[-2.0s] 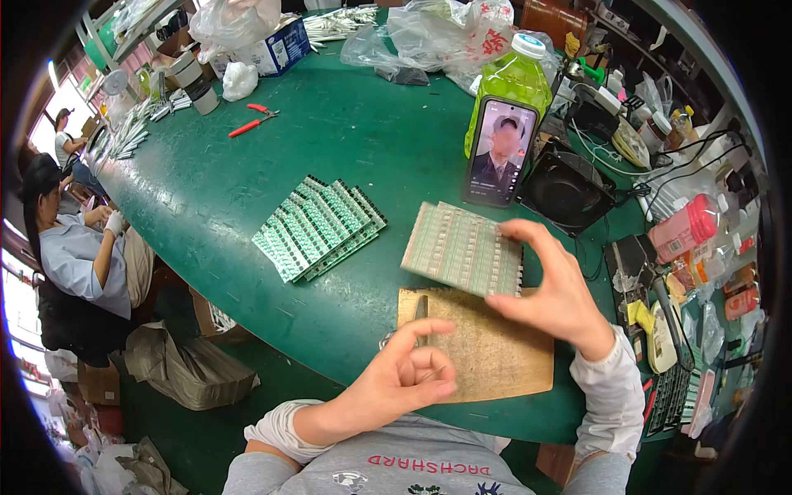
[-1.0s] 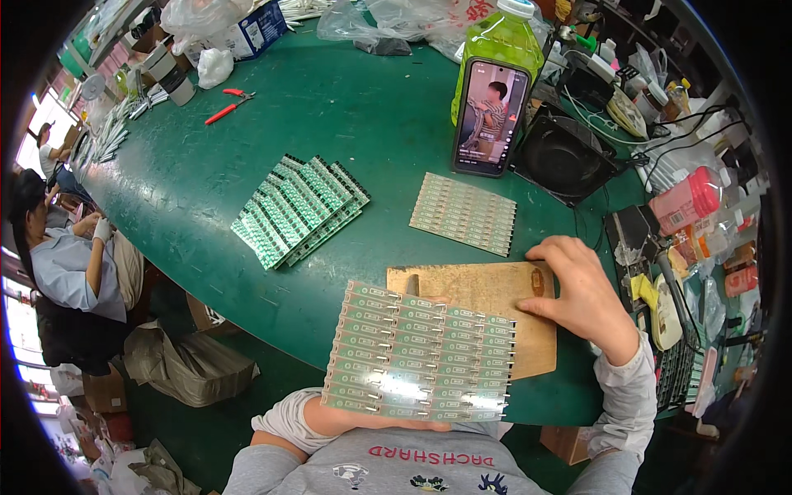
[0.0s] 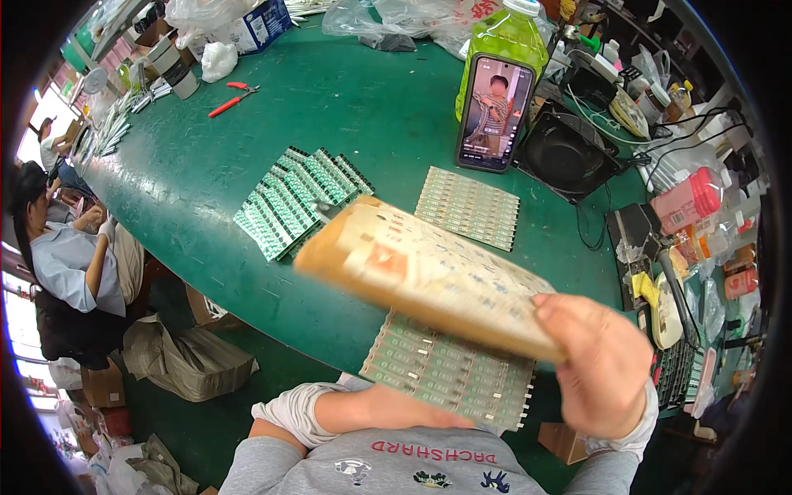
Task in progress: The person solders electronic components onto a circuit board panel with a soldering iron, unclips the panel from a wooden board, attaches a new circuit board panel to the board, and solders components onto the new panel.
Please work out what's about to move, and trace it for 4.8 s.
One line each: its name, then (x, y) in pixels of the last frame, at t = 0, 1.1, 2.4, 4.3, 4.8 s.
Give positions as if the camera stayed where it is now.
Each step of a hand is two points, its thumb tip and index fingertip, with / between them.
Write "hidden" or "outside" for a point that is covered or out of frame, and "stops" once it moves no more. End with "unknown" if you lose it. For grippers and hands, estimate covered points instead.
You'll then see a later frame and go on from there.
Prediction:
green circuit board panel: (450, 371) (487, 315) (464, 296) (474, 292) (474, 292)
wooden clipboard: (427, 275) (442, 311) (451, 311) stops
soldering iron: (674, 282) (674, 282) (674, 282) (681, 310) (672, 280)
left hand: (467, 431)/(491, 346) (486, 435)/(501, 407) (460, 384)/(472, 337) unknown
right hand: (552, 351)/(547, 313) (521, 319)/(516, 281) (499, 299)/(497, 277) (651, 263)/(634, 255) (660, 232)/(655, 240)

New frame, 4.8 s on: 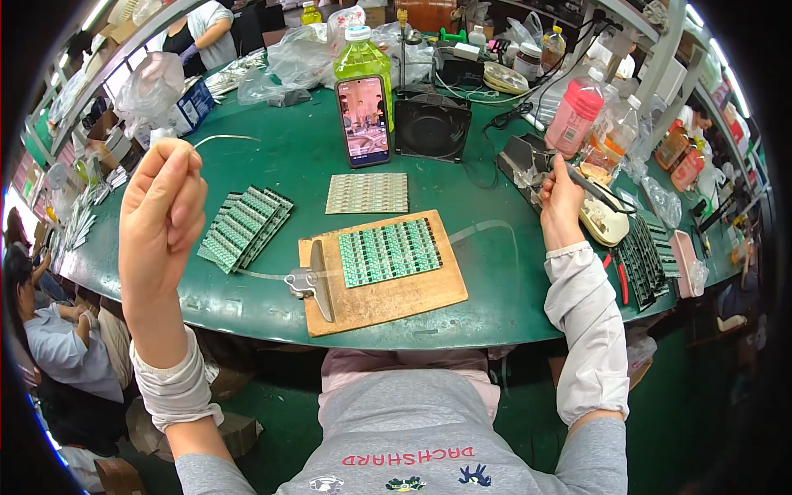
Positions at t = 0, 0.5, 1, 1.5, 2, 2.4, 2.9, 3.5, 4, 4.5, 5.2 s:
soldering iron: (579, 179) (615, 178) (605, 168) (597, 162) (491, 196) (491, 211) (496, 205) (488, 211) (486, 232) (490, 239) (488, 240)
thin solder wire: (217, 137) (132, 383) (205, 392) (242, 371) (313, 328) (409, 266) (301, 247) (303, 238) (322, 250) stops
left hand: (166, 149)/(185, 154) (25, 316)/(29, 319) (125, 347)/(126, 348) (303, 251)/(301, 242) (409, 273)/(404, 269) (400, 269)/(400, 263) (394, 259)/(396, 248) (392, 249)/(397, 236) (398, 263)/(402, 244) stops
right hand: (558, 154)/(558, 163) (616, 161)/(614, 165) (591, 156)/(593, 158) (595, 159)/(598, 156) (476, 241)/(488, 218) (475, 246)/(482, 226) (495, 255)/(512, 223) (495, 255)/(513, 221) (487, 267)/(505, 236) (484, 273)/(503, 240) (481, 271)/(500, 245)

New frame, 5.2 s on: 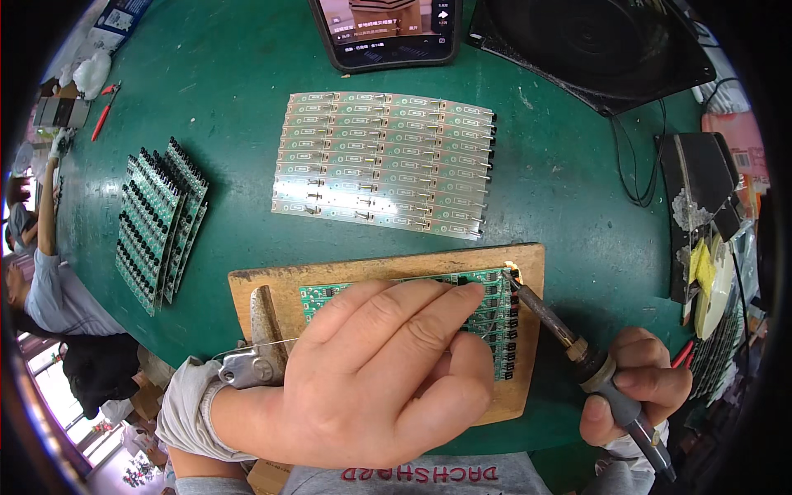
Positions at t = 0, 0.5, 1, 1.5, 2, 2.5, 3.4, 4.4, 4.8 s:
soldering iron: (600, 376) (598, 378) (598, 376) (596, 377) (603, 382) (596, 382) (589, 404) (578, 402) (582, 408)
thin solder wire: (275, 343) (284, 338) (285, 339) (288, 339) (286, 339) (289, 338) stops
left hand: (435, 360)/(447, 339) (440, 354)/(447, 350) (438, 349)/(446, 338) (437, 350)/(447, 337) (436, 357)/(440, 349) (439, 350)/(448, 344) (450, 361)/(457, 353) (446, 364)/(456, 348) (456, 366)/(462, 359)
right hand: (559, 406)/(610, 383) (565, 423)/(628, 384) (555, 412)/(624, 380) (560, 412)/(618, 384) (571, 426)/(637, 389) (560, 427)/(626, 390) (557, 457)/(625, 426) (547, 446)/(612, 415) (548, 452)/(614, 421)

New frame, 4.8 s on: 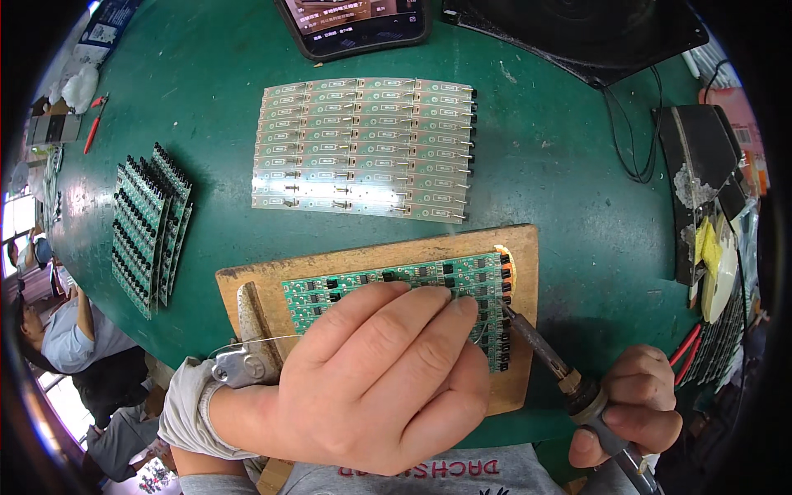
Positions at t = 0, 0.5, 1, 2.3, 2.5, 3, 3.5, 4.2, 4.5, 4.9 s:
soldering iron: (584, 401) (581, 400) (579, 403) (604, 389) (604, 389) (605, 391) (588, 407) (581, 408) stops
thin solder wire: (277, 338) (277, 337) (280, 335) (437, 434) (223, 483) (214, 457) (234, 449) (233, 452) (236, 454) (241, 456)
left hand: (447, 358)/(452, 351) (447, 351)/(455, 340) (444, 348)/(456, 336) outside/(444, 474) (411, 395)/(435, 388) (429, 359)/(436, 356) (437, 365)/(448, 353) (426, 372)/(443, 355) (428, 374)/(444, 359) (428, 378)/(446, 362)
right hand: (548, 448)/(618, 415) (544, 446)/(614, 414) (544, 449)/(610, 418) (577, 412)/(617, 395) (580, 413)/(618, 395) (575, 423)/(620, 402) (556, 450)/(620, 418) (549, 451)/(614, 419) (557, 457)/(620, 422) (551, 460)/(615, 426)

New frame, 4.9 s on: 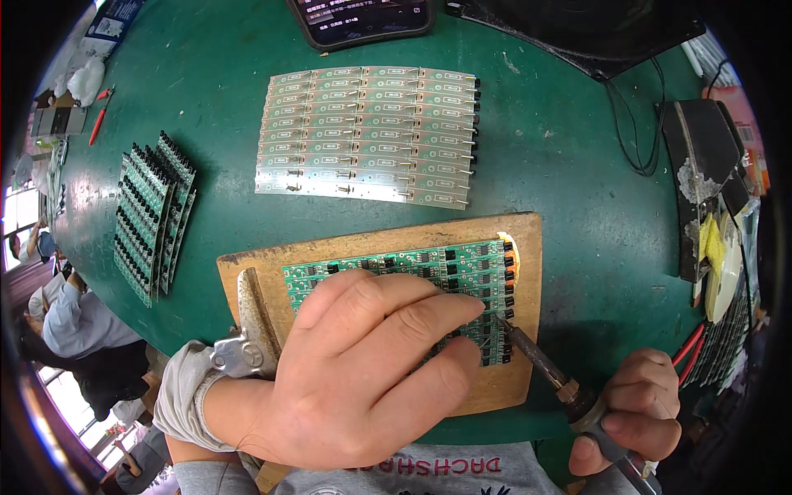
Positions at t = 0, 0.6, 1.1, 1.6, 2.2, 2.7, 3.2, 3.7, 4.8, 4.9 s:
soldering iron: (585, 410) (586, 414) (582, 417) (587, 426) (581, 422) (579, 425) (586, 435) (578, 432) (575, 446) (577, 451)
thin solder wire: (235, 445) (236, 454) (488, 340) (489, 347) (487, 343) (488, 346) hidden hidden hidden hidden
left hand: (428, 370)/(447, 352) (432, 372)/(449, 353) (432, 377)/(451, 356) (441, 383)/(456, 361) (437, 378)/(456, 355) (445, 381)/(457, 357) (444, 385)/(457, 362) (448, 386)/(459, 367) (454, 395)/(464, 381) (456, 397)/(465, 384)
right hand: (553, 457)/(619, 422) (561, 459)/(614, 430) (559, 460)/(617, 430) (568, 465)/(621, 441) (558, 461)/(613, 436) (561, 464)/(611, 441) (571, 470)/(617, 451) (563, 467)/(608, 448) (562, 474)/(605, 461) (563, 477)/(605, 463)

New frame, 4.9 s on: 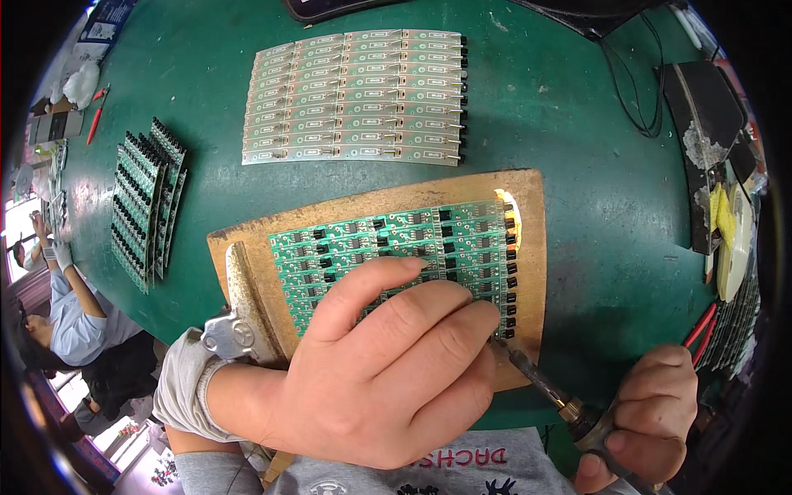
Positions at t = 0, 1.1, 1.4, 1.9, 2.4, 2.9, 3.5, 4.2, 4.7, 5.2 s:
soldering iron: (587, 426) (567, 261) (579, 269) (598, 249) (614, 247) (611, 287) (611, 283) (621, 292) (609, 313) (569, 341)
left hand: (452, 369)/(461, 354) (369, 319)/(361, 307) (357, 279)/(345, 266) (327, 263)/(297, 248) (341, 260)/(320, 246) (355, 254)/(330, 221) (338, 270)/(309, 234) (390, 337)/(397, 270) (321, 317)/(309, 295) (354, 298)/(345, 295)
right hand: (573, 455)/(618, 438) (645, 327)/(650, 311) (645, 323)/(652, 305) (645, 299)/(659, 281) (644, 286)/(658, 267) (628, 324)/(653, 294) (630, 318)/(652, 289) (630, 314)/(656, 293) (592, 353)/(655, 316) (535, 391)/(609, 351)

